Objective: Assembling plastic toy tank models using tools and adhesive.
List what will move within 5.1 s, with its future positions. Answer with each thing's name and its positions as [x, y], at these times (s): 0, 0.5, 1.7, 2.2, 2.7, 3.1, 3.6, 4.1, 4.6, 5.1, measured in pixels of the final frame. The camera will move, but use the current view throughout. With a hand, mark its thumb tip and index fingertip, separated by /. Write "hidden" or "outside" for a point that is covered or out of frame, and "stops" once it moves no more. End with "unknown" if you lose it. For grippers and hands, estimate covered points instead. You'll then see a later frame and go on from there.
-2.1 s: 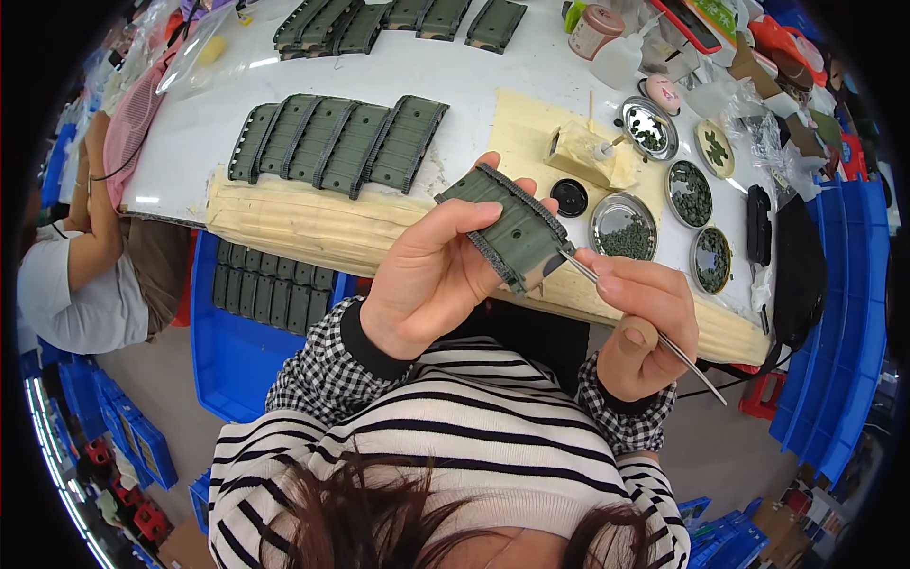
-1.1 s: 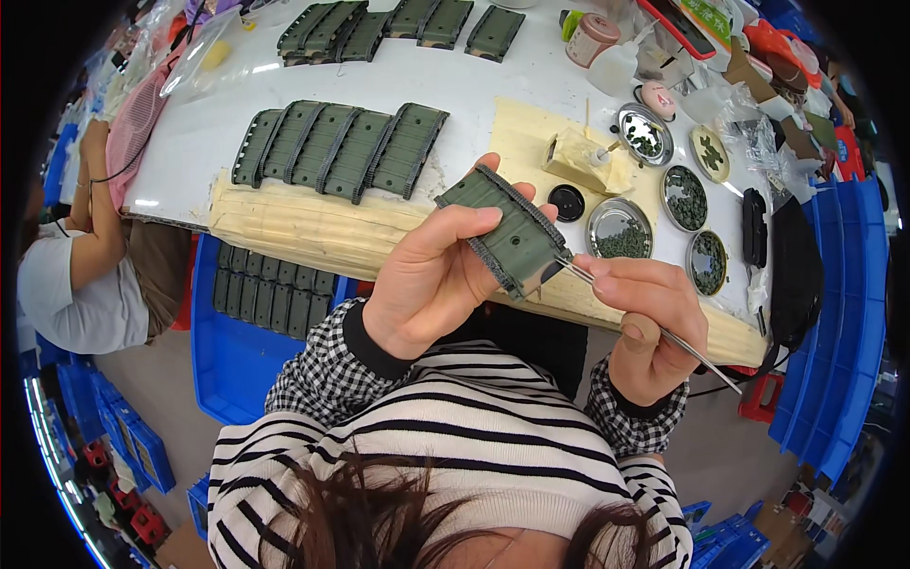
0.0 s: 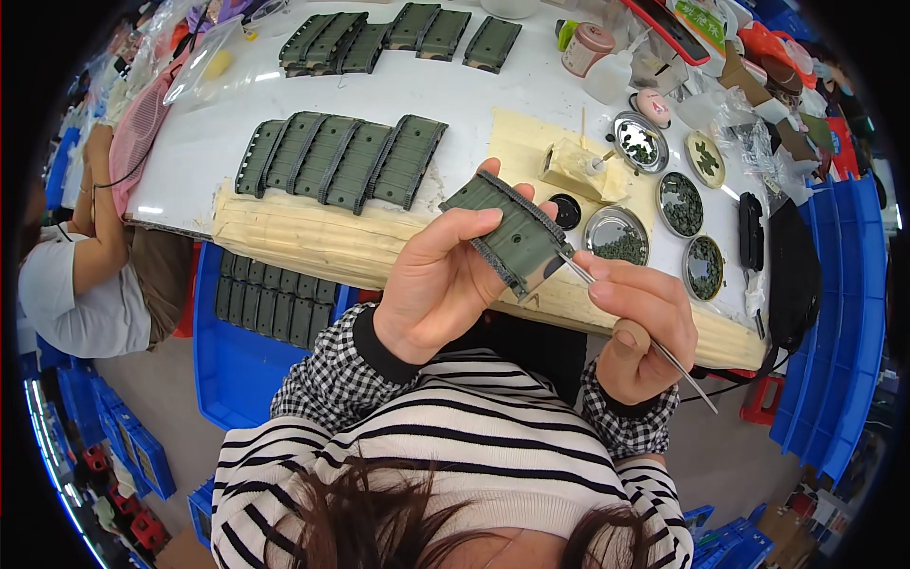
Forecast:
green camouflage toy tank hull: [506, 233] [545, 239] [523, 247] [529, 259] [527, 262] [510, 255] [510, 261] [507, 250] [516, 256] [522, 270]
metal tweezers: [643, 330] [606, 268] [641, 200] [651, 226] [650, 231] [637, 201] [703, 220] [718, 215] [605, 286] [560, 335]
thin glue applicator stick: [604, 158] [604, 158] [609, 164] [600, 192] [599, 193] [609, 158] stops
left hand: [484, 212]/[506, 163] [457, 189]/[537, 204] [482, 198]/[553, 215] [491, 220]/[557, 223] [489, 221]/[557, 231] [478, 207]/[551, 227] [519, 263]/[527, 230] [514, 266]/[513, 217] [525, 275]/[520, 218] [513, 249]/[528, 270]
right hand: [601, 309]/[598, 285] [549, 253]/[571, 209] [619, 171]/[628, 156] [606, 191]/[616, 181] [613, 190]/[620, 180] [620, 169]/[630, 152] [685, 206]/[691, 202] [694, 196]/[702, 195] [577, 230]/[583, 213] [525, 265]/[539, 251]

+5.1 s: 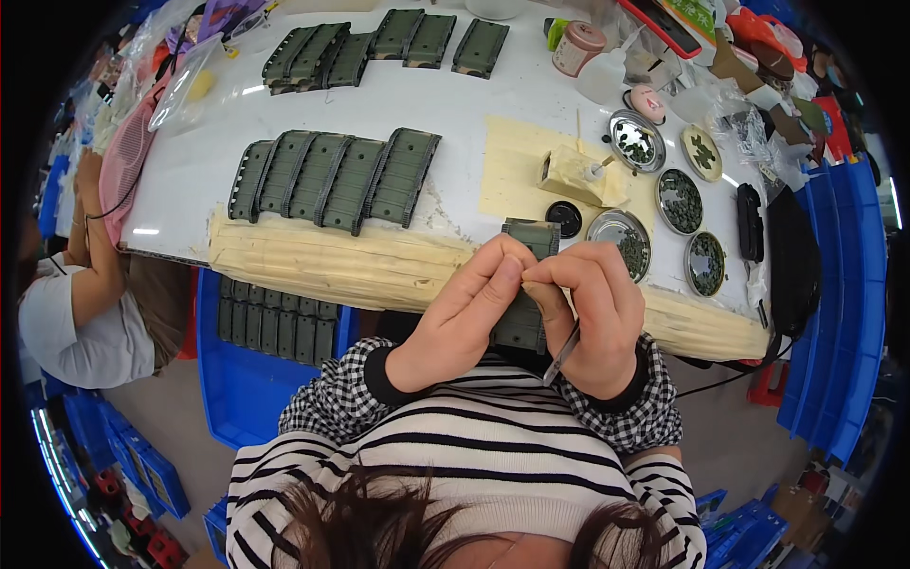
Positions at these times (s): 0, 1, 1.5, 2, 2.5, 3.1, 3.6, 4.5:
metal tweezers: [567, 349] [608, 318] [597, 324] [616, 325] [723, 271] [736, 280] [630, 347] [669, 329]
left hand: [516, 264]/[531, 284] [518, 296]/[489, 193] [524, 309]/[507, 215] [522, 310]/[489, 205] [522, 294]/[482, 190] [523, 300]/[484, 194] [518, 316]/[499, 224] [524, 311]/[507, 223]
right hand: [529, 279]/[542, 267] [576, 250]/[583, 232] [571, 254]/[575, 235] [580, 280]/[588, 244] [709, 256]/[710, 248] [720, 264]/[723, 259] [591, 284]/[594, 267] [604, 282]/[611, 265]

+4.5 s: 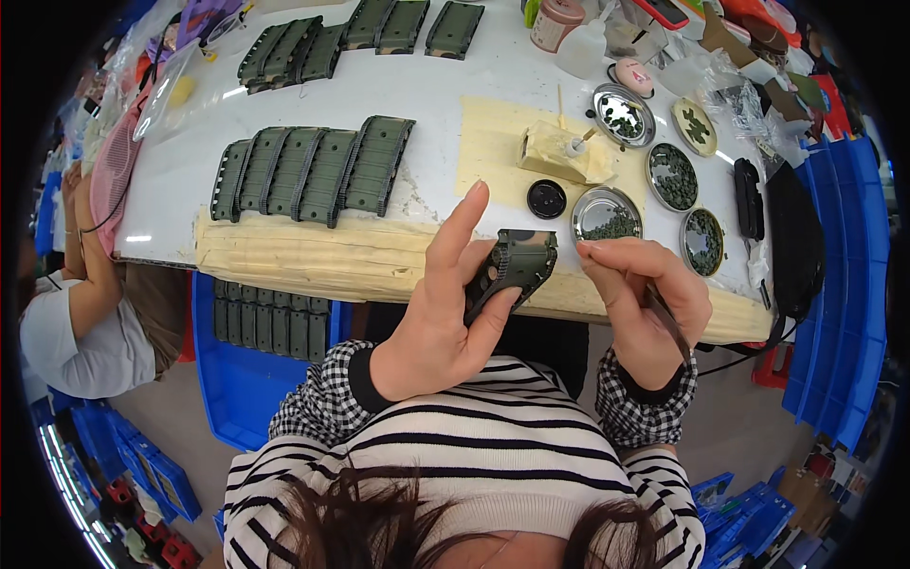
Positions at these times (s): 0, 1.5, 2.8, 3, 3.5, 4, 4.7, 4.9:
green camouflage toy tank hull: [515, 270] [512, 263] [497, 289] [498, 284] [489, 265] stops
metal tweezers: [663, 313] [667, 295] [653, 254] [674, 226] [667, 245] [639, 247] stops
thin glue applicator stick: [586, 137] [586, 137] [578, 211] [617, 153] [607, 178] [561, 216] stops
left hand: [507, 297]/[483, 204] [510, 283]/[512, 207] [479, 248]/[536, 221] [468, 238]/[525, 210] [510, 280]/[497, 188] [515, 284]/[495, 186] [515, 282]/[490, 182] [514, 280]/[489, 180]
right hand: [591, 263]/[596, 244] [617, 224]/[623, 196] [611, 197]/[592, 189] [634, 164]/[622, 157] [625, 180]/[614, 166] [594, 193]/[575, 186] [587, 187]/[573, 184] [584, 191]/[570, 186]

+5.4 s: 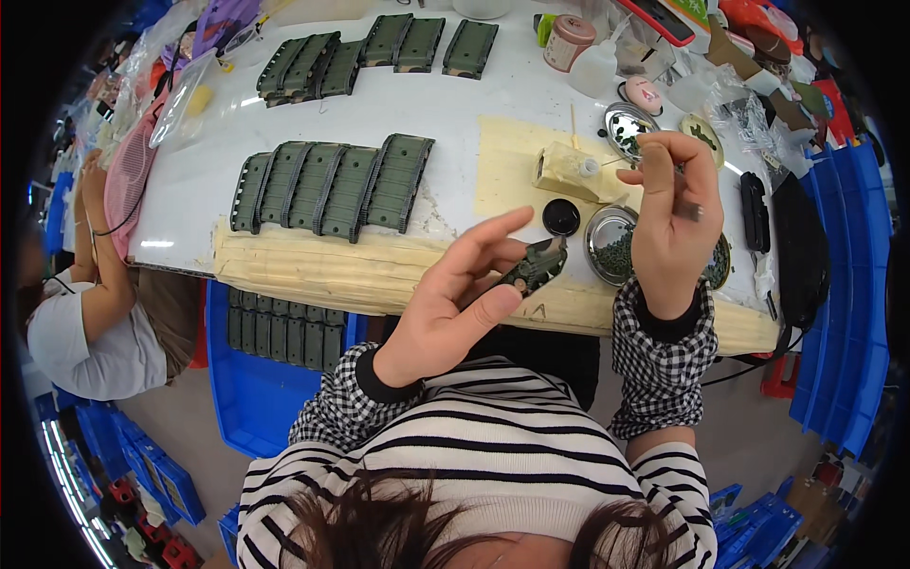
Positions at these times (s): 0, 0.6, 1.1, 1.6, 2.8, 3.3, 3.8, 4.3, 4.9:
green camouflage toy tank hull: [529, 270] [521, 282] [518, 291] [516, 290] [529, 271] [528, 270] [454, 194] [421, 169] [402, 173]
metal tweezers: [685, 203] [646, 276] [622, 322] [631, 326] [628, 318] [618, 318] [644, 302] [658, 311] [670, 327]
thin glue applicator stick: [620, 159] [594, 155] stops
left hand: [520, 292]/[518, 211] [477, 280]/[533, 251] [468, 260]/[537, 258] [472, 264]/[537, 247] [514, 289]/[525, 234] [514, 291]/[526, 234] [472, 205]/[444, 170] [446, 176]/[416, 154] [266, 39]/[249, 47]
right hand: [652, 148]/[640, 146] [589, 242]/[595, 195] [549, 303]/[561, 249] [562, 297]/[578, 241] [550, 273]/[566, 240] [546, 270]/[560, 238] [590, 255]/[599, 236] [614, 266]/[620, 254] [745, 364]/[648, 282]

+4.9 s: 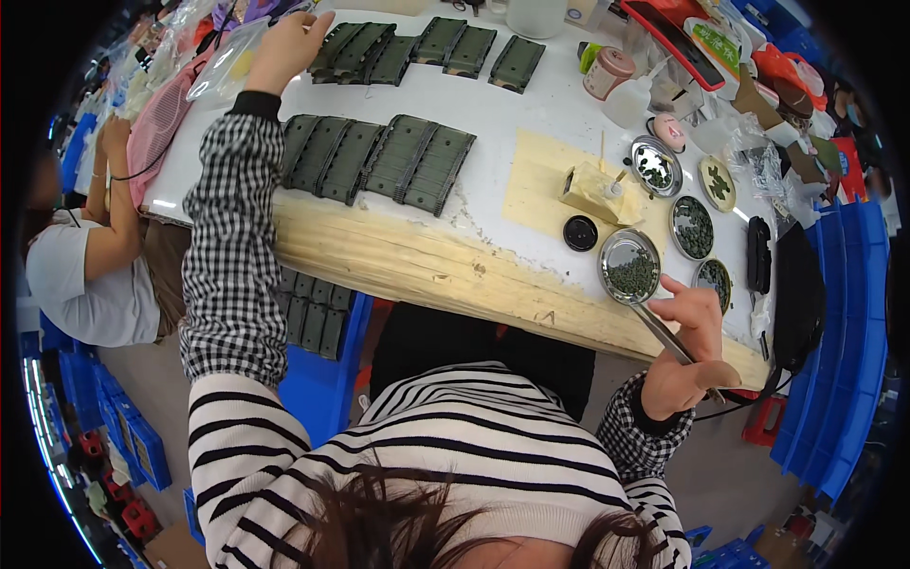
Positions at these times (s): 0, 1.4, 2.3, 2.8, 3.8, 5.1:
green camouflage toy tank hull: [327, 47] [492, 250] [546, 294] [544, 293] [511, 253] [505, 232]
metal tweezers: [671, 343] [687, 289] [612, 357] [612, 358] [656, 267] [631, 336]
left hand: [330, 17]/[310, 21] [475, 233]/[497, 218] [536, 256]/[550, 292] [534, 256]/[548, 292] [514, 260]/[491, 182] [513, 230]/[499, 181]
right hand: [737, 381]/[654, 302] [666, 270]/[656, 262] [552, 354]/[570, 303] [551, 354]/[565, 304] [636, 246]/[614, 242] [607, 323]/[590, 294]

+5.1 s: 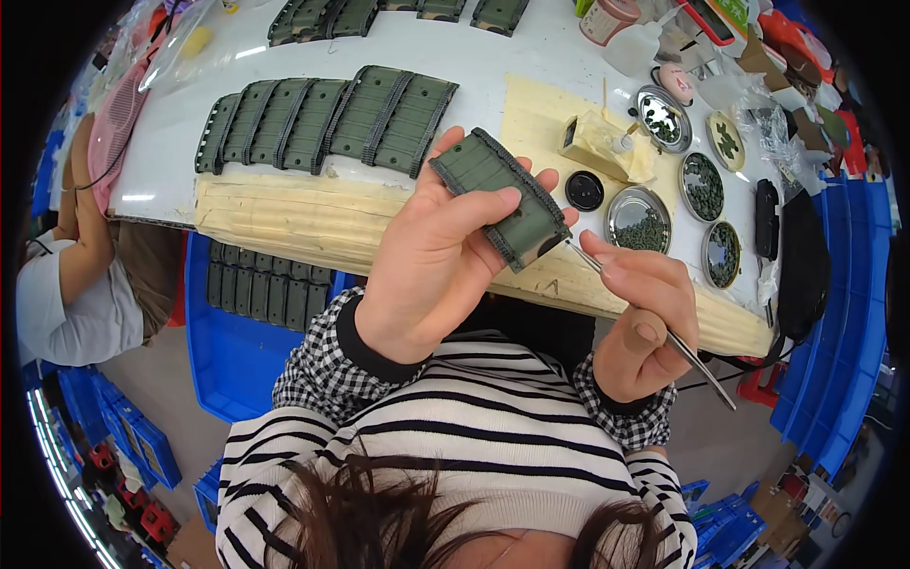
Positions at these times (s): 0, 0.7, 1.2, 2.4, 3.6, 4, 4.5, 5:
green camouflage toy tank hull: [499, 198] [500, 201] [502, 203] [511, 214] [515, 217] [518, 215] stops
metal tweezers: [654, 321] [646, 317] [639, 326] [631, 345] stops
left hand: [506, 192]/[485, 133] [506, 194]/[486, 142] [508, 196]/[489, 145] [513, 208]/[504, 157] [511, 209]/[501, 157] [516, 210]/[507, 155] [517, 209]/[517, 155] [525, 212]/[524, 161]
right hand: [626, 306]/[604, 269] [600, 294]/[592, 257] [593, 285]/[588, 260] [580, 312]/[593, 277] [570, 322]/[595, 281] [576, 316]/[595, 280] [579, 314]/[599, 281] [585, 320]/[599, 282]

